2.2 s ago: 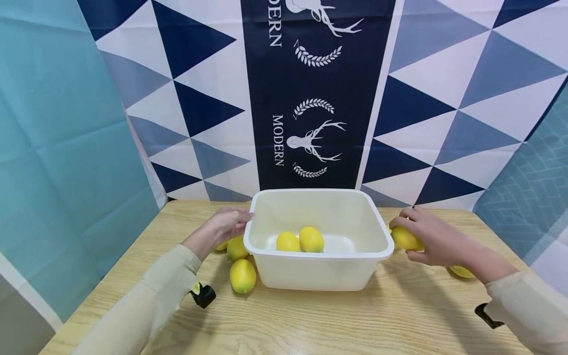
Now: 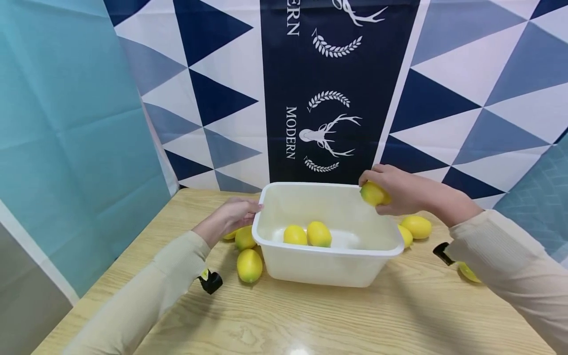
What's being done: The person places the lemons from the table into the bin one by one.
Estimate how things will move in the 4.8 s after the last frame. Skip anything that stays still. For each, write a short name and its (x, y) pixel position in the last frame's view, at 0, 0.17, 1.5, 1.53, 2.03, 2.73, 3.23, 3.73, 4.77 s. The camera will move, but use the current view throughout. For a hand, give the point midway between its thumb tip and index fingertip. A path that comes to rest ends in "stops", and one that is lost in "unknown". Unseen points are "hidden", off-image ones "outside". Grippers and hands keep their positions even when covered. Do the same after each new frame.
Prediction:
yellow lemon: (375, 193) (367, 193) (336, 244) stops
yellow lemon: (469, 272) (469, 272) (469, 272) (469, 272) (469, 272) (469, 272) (459, 261) (458, 263) (458, 267)
right hand: (377, 200) (371, 199) (392, 208) (395, 209) (444, 224) (485, 263) (470, 261) unknown

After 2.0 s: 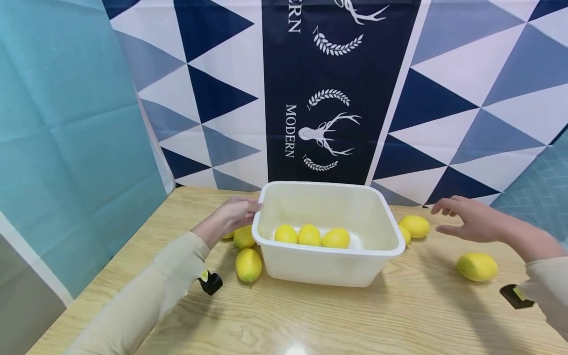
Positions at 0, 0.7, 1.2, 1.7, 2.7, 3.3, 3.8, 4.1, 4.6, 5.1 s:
yellow lemon: (477, 266) (477, 266) (464, 260) (463, 262) (462, 267) (451, 259) (442, 244) (441, 238) (442, 230) (437, 221)
right hand: (443, 223) (482, 261) (467, 259) unknown

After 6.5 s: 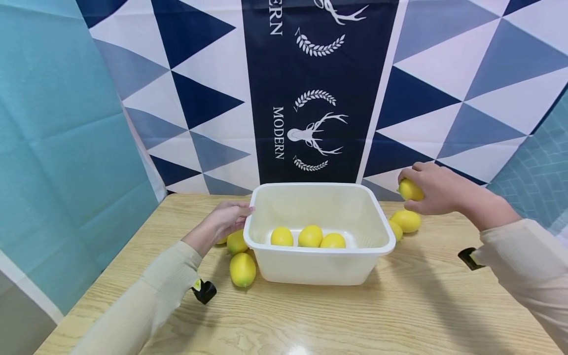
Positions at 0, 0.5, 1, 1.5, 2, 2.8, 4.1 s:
yellow lemon: (412, 190) (397, 182) (383, 179) (357, 177) (339, 185) (345, 235) (345, 235)
right hand: (411, 196) (398, 187) (384, 186) (360, 185) (345, 192) (394, 200) unknown

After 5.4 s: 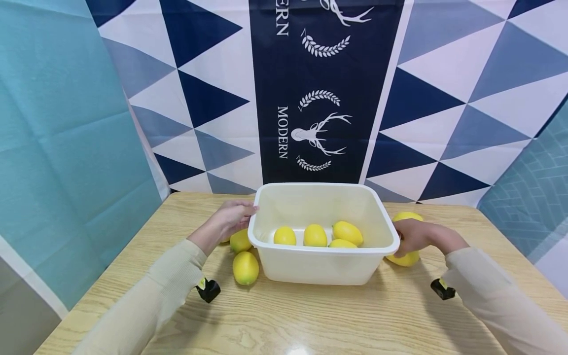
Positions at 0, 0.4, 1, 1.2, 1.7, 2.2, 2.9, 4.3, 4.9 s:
yellow lemon: hidden (405, 259) (403, 260) (403, 262) (405, 264) (409, 261) (418, 261) (416, 252) (415, 240)

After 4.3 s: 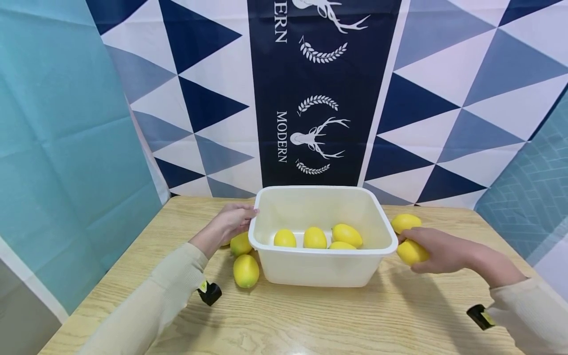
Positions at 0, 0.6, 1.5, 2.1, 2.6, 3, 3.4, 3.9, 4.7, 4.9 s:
yellow lemon: (414, 253) (413, 242) (405, 222) (404, 211) (396, 204) (387, 197) (376, 194) (359, 191) (309, 247) (309, 247)
right hand: (413, 259) (412, 246) (407, 225) (405, 216) (400, 209) (389, 203) (379, 201) (364, 199) (366, 197) (386, 201)

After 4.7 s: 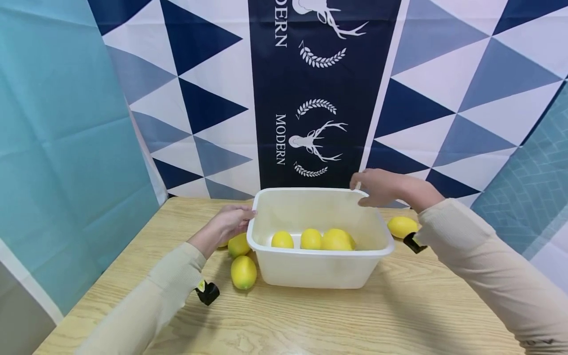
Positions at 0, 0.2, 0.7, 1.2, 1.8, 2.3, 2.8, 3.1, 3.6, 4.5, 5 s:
right hand: (364, 199) (384, 204) (404, 218) (408, 225) (405, 222) (401, 231) (407, 237) (408, 234) (407, 230) stops

